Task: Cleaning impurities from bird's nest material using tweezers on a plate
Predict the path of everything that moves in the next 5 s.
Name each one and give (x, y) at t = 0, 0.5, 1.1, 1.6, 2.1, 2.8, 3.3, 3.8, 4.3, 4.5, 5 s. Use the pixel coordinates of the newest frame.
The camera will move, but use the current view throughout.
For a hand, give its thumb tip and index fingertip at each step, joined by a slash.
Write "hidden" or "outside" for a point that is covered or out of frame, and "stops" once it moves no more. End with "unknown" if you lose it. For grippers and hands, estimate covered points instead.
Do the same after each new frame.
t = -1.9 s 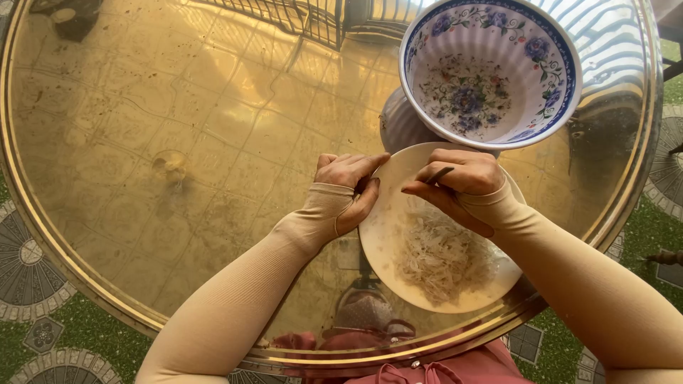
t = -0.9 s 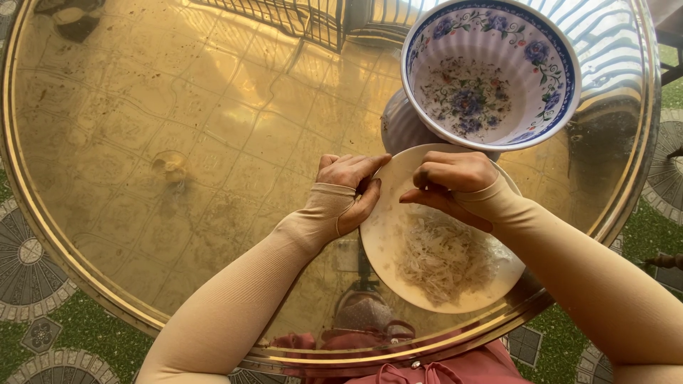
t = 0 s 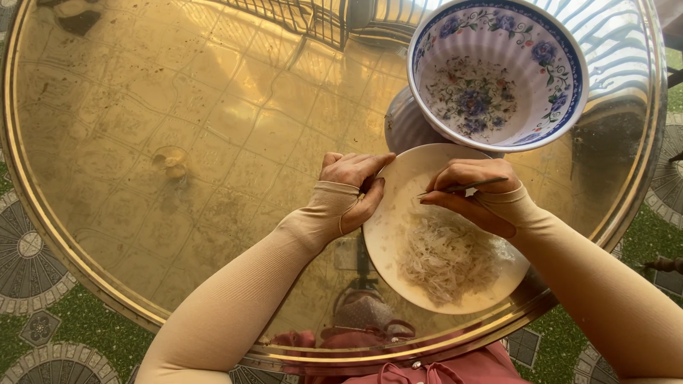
metal tweezers: (464, 187) (427, 203) (491, 161) (499, 79) (632, 86) (560, 241) (555, 249) (510, 263) (475, 296) (480, 301) (481, 332)
white plate: (447, 228) (447, 228) (448, 228) (448, 229) (449, 229) (446, 227) (452, 225) (440, 234) (418, 267) (415, 269) (417, 273)
pile of white bird's nest strands: (448, 257) (448, 257) (448, 257) (448, 257) (448, 257) (448, 257) (448, 257) (435, 263) (413, 289) (409, 290) (409, 293)
left hand: (381, 183)/(396, 159) (381, 182)/(396, 158) (382, 183)/(397, 160) (377, 180)/(394, 159) (378, 181)/(396, 158) (378, 180)/(396, 161) (377, 205)/(374, 179) (379, 200)/(394, 174) (369, 227)/(378, 206) (368, 227)/(379, 205) (370, 234)/(382, 211)
right hand: (421, 194)/(438, 200) (410, 205)/(428, 209) (442, 179)/(456, 185) (465, 95)/(476, 95) (585, 82)/(562, 93) (538, 244)/(530, 233) (535, 249)/(528, 242) (489, 265)/(481, 259) (458, 302)/(456, 299) (464, 304)/(457, 302) (480, 340)/(473, 336)

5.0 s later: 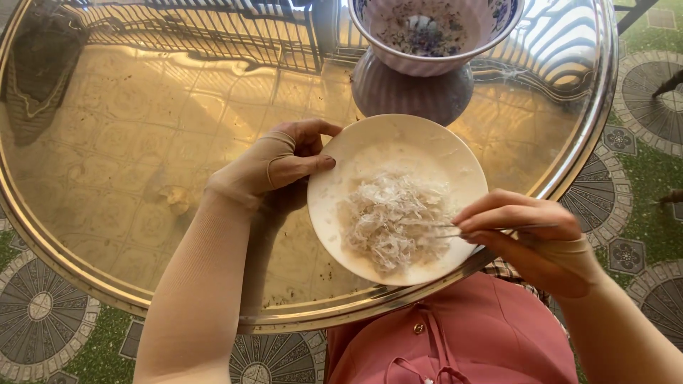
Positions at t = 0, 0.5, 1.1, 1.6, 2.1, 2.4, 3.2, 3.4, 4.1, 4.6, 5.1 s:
metal tweezers: (470, 229) (503, 205) (500, 208) (511, 223) (500, 234) (493, 220) (485, 212) (462, 221) (480, 209) (508, 194) (497, 210)
pile of white bird's nest strands: (393, 219) (392, 212) (394, 211) (393, 213) (422, 214) (422, 214) (392, 205) (392, 205) (398, 203) stops
left hand: (337, 160)/(349, 144) (338, 160)/(352, 146) (337, 160)/(351, 143) (334, 157)/(348, 141) (425, 216)/(424, 218) (384, 204)/(382, 202) (329, 144)/(344, 141) (328, 143)/(345, 141) (327, 144)/(346, 142) (327, 147)/(346, 145) (327, 150)/(346, 148)
right hand: (471, 238)/(463, 236) (483, 209)/(470, 202) (479, 214)/(477, 203) (487, 227)/(484, 219) (464, 245)/(464, 228) (465, 228)/(468, 218) (460, 218)/(461, 212) (436, 229)/(434, 224) (456, 215)/(452, 212) (484, 199)/(483, 197) (467, 210)/(469, 217)

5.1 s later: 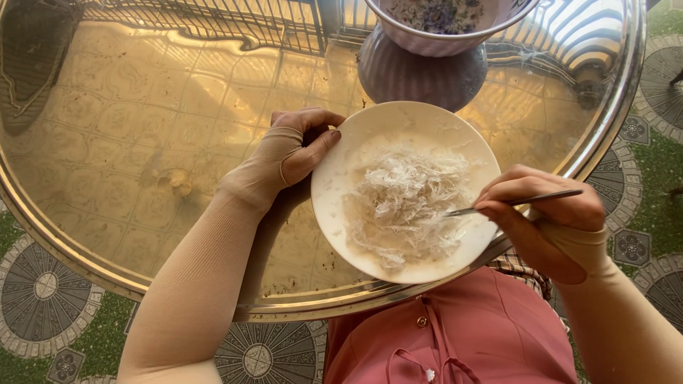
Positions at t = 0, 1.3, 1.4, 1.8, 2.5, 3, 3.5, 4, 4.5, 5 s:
metal tweezers: (512, 203) (499, 212) (509, 210) (492, 213) (523, 205) (502, 214) (512, 219) (507, 213) (473, 231) (497, 222)
right hand: (481, 202)/(482, 209) (470, 215)/(474, 219) (480, 210)/(479, 216) (460, 216)/(470, 221) (495, 213)/(494, 207) (472, 221)/(471, 217) (480, 226)/(479, 224) (480, 220)/(476, 220) (444, 242)/(443, 234) (475, 232)/(469, 228)

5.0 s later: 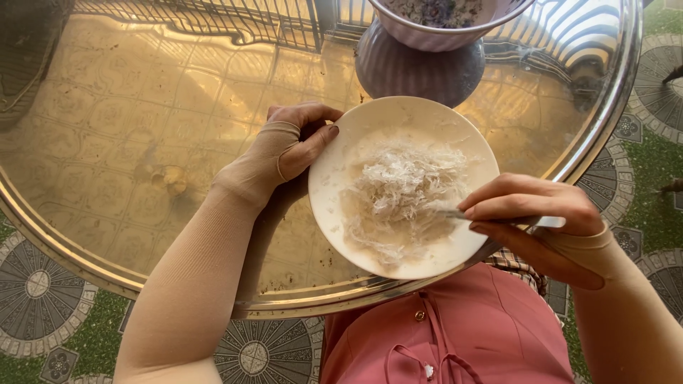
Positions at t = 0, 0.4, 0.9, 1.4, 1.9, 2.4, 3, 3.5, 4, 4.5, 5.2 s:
metal tweezers: (495, 218) (547, 196) (496, 186) (514, 204) (519, 195) (537, 215) (528, 207) (531, 200) (531, 202) (537, 202) (530, 204)
left hand: (330, 131)/(350, 128) (332, 131)/(349, 128) (334, 130)/(348, 132) (331, 130)/(348, 129) (334, 130)/(348, 129) (339, 139)/(351, 135) (340, 137)/(354, 139) stops
right hand: (473, 227)/(468, 224) (521, 203)/(515, 195) (468, 193)/(464, 187) (488, 212)/(487, 208) (488, 200)/(479, 196) (505, 221)/(497, 211) (500, 206)/(495, 202) (507, 201)/(501, 194) (505, 203)/(502, 198) (513, 200)/(506, 197) (504, 201)/(500, 200)

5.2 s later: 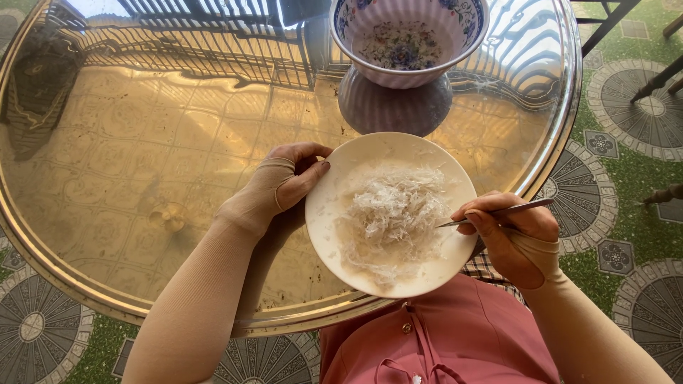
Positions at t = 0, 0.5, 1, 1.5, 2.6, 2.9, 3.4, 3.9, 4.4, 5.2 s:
metal tweezers: (495, 213) (497, 216) (494, 213) (495, 213) (426, 10) (408, 26) (485, 73) (464, 187) (453, 217) (438, 245)
right hand: (473, 212)/(470, 212) (475, 215)/(472, 214) (472, 213)/(468, 211) (473, 214)/(469, 212) (403, 20)/(408, 21) (399, 45)/(402, 43) (446, 100)/(442, 102) (438, 194)/(430, 193) (438, 226)/(430, 221) (414, 258)/(407, 248)

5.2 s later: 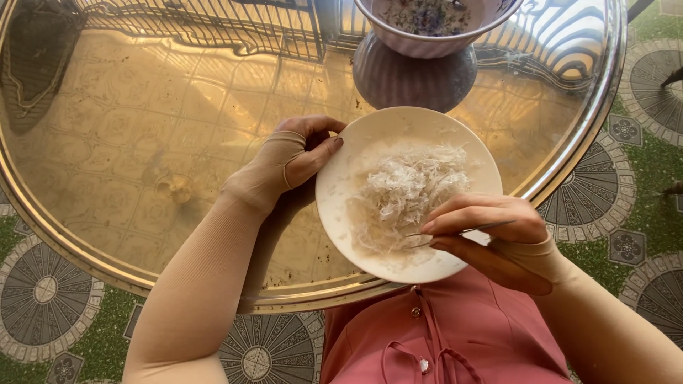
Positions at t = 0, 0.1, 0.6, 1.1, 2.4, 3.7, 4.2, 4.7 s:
metal tweezers: (459, 233) (458, 229) (494, 206) (485, 210) (499, 216) (487, 221) (483, 222) (495, 217)
right hand: (431, 245)/(424, 234) (431, 234)/(426, 227) (466, 210)/(463, 205) (456, 211)/(450, 211) (473, 220)/(463, 214) (459, 227)/(450, 219) (456, 230)/(447, 220) (466, 222)/(458, 216)

